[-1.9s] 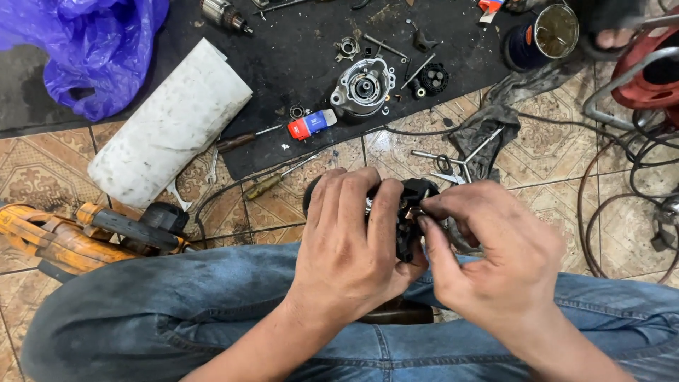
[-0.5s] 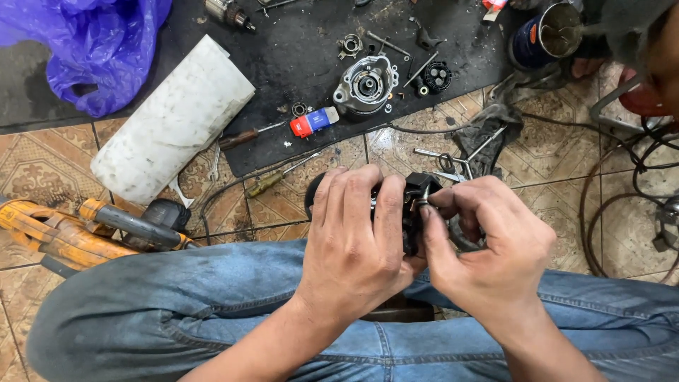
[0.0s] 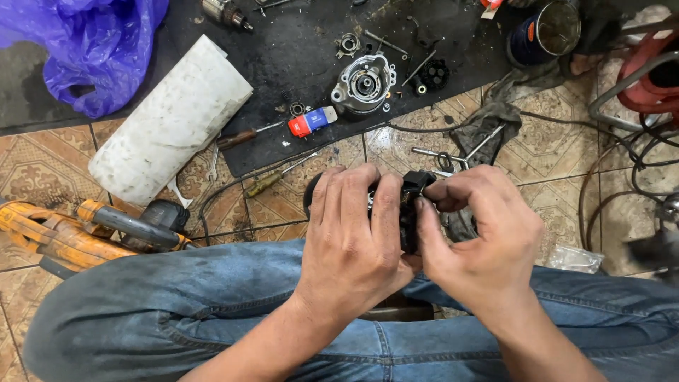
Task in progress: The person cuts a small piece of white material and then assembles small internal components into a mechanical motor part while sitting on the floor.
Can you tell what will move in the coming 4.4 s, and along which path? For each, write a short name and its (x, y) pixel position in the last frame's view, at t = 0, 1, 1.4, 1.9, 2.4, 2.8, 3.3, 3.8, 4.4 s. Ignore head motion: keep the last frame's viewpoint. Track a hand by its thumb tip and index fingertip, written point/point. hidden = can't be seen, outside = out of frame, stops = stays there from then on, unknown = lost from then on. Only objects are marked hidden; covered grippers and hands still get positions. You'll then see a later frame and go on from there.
motor end cap with black brush holder: (405, 212) (410, 218) (411, 218) (412, 217) (411, 216) (412, 216) (413, 220) (417, 222) (417, 238)
left hand: (411, 215)/(394, 171) (421, 232)/(401, 176) (421, 233)/(401, 177) (421, 230)/(402, 176) (420, 230)/(401, 175) (422, 230)/(402, 176) (426, 239)/(408, 182) (427, 243)/(410, 181) (427, 261)/(418, 190)
right hand: (430, 206)/(437, 193) (456, 178)/(436, 172) (451, 177)/(439, 171) (451, 173)/(442, 165) (453, 169)/(441, 162) (453, 168)/(439, 163) (467, 172)/(451, 153) (459, 182)/(447, 173) (482, 204)/(476, 184)

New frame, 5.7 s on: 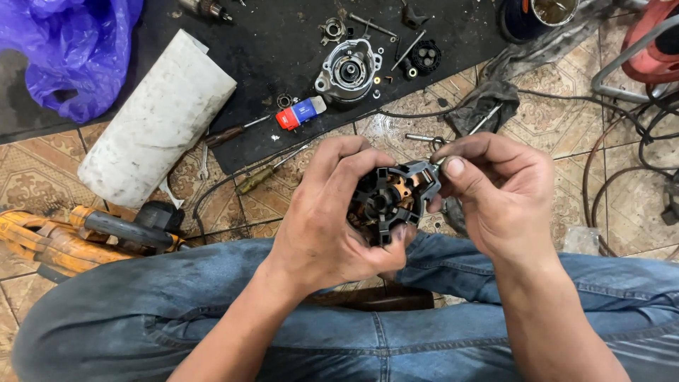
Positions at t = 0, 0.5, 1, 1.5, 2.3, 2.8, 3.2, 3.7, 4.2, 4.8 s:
motor end cap with black brush holder: (388, 202) (388, 205) (389, 211) (396, 218) (372, 213) (259, 180) (267, 176) (270, 174) (280, 171) (325, 188)
left hand: (400, 230)/(386, 156) (398, 235)/(386, 160) (411, 240)/(390, 163) (416, 259)/(398, 176) (381, 213)/(369, 193) (276, 188)/(252, 147) (282, 184)/(261, 154) (288, 177)/(267, 156) (298, 174)/(278, 156) (340, 196)/(327, 172)
right hand: (451, 163)/(445, 155) (451, 166)/(445, 157) (461, 170)/(448, 160) (461, 176)/(454, 162) (425, 193)/(419, 174) (442, 94)/(439, 87) (393, 105)/(387, 93) (379, 102)/(382, 97) (381, 101)/(381, 86) (393, 129)/(390, 124)

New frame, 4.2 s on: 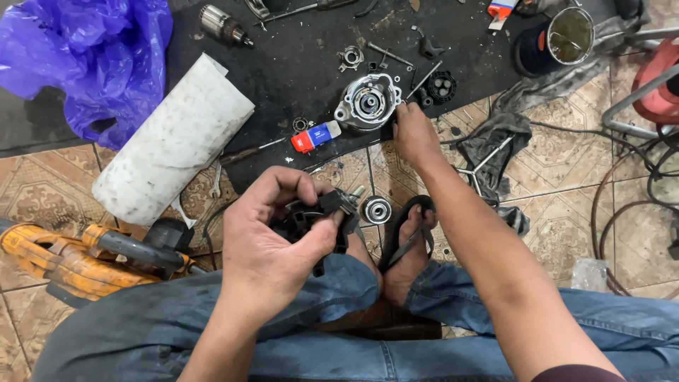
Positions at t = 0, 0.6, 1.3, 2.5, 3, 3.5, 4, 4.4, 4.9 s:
motor end cap with black brush holder: (312, 224) (355, 240) (392, 260) (395, 264) (397, 259) (398, 256) (404, 231) (409, 232) (413, 232)
small silver nut: hidden hidden (449, 252) (449, 269) (451, 257) (449, 249) (446, 214) (452, 225) (461, 226)
left hand: (330, 226)/(311, 209) (369, 248)/(358, 225) (401, 271)/(395, 246) (404, 277)/(401, 256) (407, 269)/(403, 247) (413, 266)/(403, 244) (416, 228)/(412, 211) (418, 241)/(415, 220) (417, 240)/(414, 219)
right hand: (399, 127)/(399, 113) (417, 168)/(413, 161) (450, 257)/(460, 246) (446, 275)/(438, 251) (459, 249)/(461, 224) (460, 252)/(460, 237) (459, 217)/(459, 197) (465, 202)/(465, 233) (492, 206)/(465, 235)

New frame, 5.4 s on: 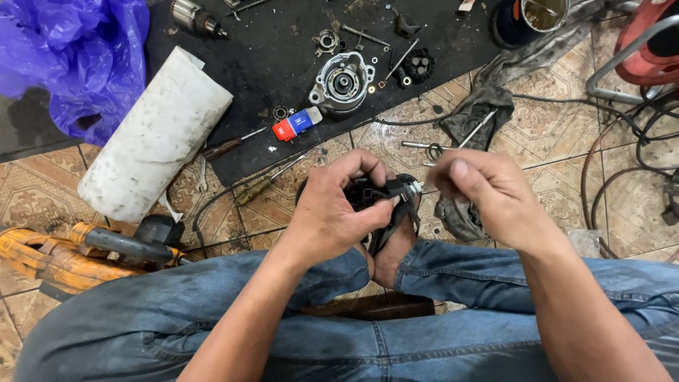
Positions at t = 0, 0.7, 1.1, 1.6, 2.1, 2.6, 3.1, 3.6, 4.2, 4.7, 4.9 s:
motor end cap with black brush holder: (379, 202) (384, 208) (385, 208) (385, 209) (383, 211) (375, 199) (294, 170) (292, 169) (333, 203) (346, 207) (356, 210)
small silver nut: (416, 187) hidden hidden hidden (417, 205) hidden hidden hidden hidden hidden hidden
left hand: (386, 208)/(381, 187) (395, 216)/(389, 196) (393, 217)/(388, 198) (391, 220)/(391, 199) (389, 220)/(388, 199) (378, 204)/(377, 166) (251, 138)/(287, 121) (254, 139)/(292, 120) (309, 184)/(343, 145) (324, 178)/(350, 154) (335, 182)/(356, 157)
right hand: (453, 170)/(426, 182) (422, 191)/(439, 211) (419, 190)/(439, 216) (415, 190)/(433, 221) (421, 207)/(422, 211) (464, 161)/(449, 182) (402, 104)/(401, 94) (381, 92)/(379, 81) (451, 142)/(451, 133) (436, 186)/(431, 178) (430, 205)/(411, 193)

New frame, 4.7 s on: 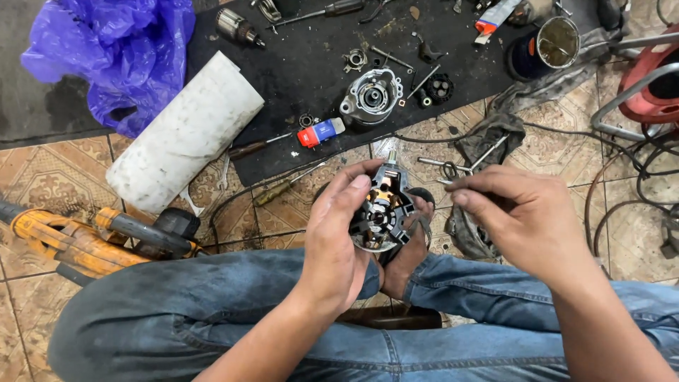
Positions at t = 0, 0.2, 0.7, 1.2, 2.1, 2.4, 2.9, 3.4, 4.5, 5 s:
motor end cap with black brush holder: (380, 213) (387, 217) (405, 226) stops
left hand: (362, 184)/(385, 164) (370, 189)/(390, 168) (392, 203)/(410, 182) (388, 200)/(409, 179) (391, 201)/(417, 182) (392, 200)/(418, 181) (392, 201)/(420, 183) (394, 201)/(419, 180) (388, 198)/(416, 179) (388, 196)/(417, 182)
right hand: (460, 201)/(456, 193) (457, 218)/(440, 205) (428, 209)/(422, 200) (453, 223)/(432, 205) (466, 219)/(427, 201) (467, 215)/(432, 200) (461, 215)/(426, 203) (466, 206)/(425, 194) stops

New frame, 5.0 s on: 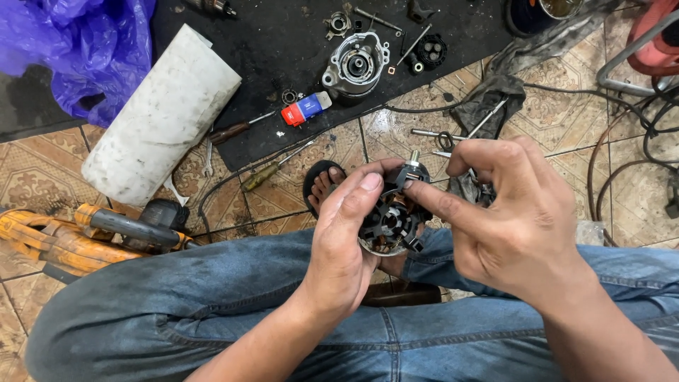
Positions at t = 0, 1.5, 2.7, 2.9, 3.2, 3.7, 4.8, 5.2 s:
motor end cap with black brush holder: (390, 218) (387, 208) (384, 212) (384, 215) (398, 216) (563, 214) (541, 235) (542, 232)
left hand: (370, 182)/(403, 165) (389, 208)/(400, 164) (392, 212)/(405, 180) (387, 212)/(403, 177) (380, 190)/(420, 162) (502, 178)/(575, 73) (479, 229)/(569, 104) (487, 230)/(571, 101)
right hand: (454, 191)/(410, 183) (544, 138)/(514, 108) (510, 147)/(490, 123) (511, 152)/(492, 129) (491, 229)/(457, 194) (600, 265)/(605, 138) (638, 242)/(564, 177) (636, 239)/(571, 171)

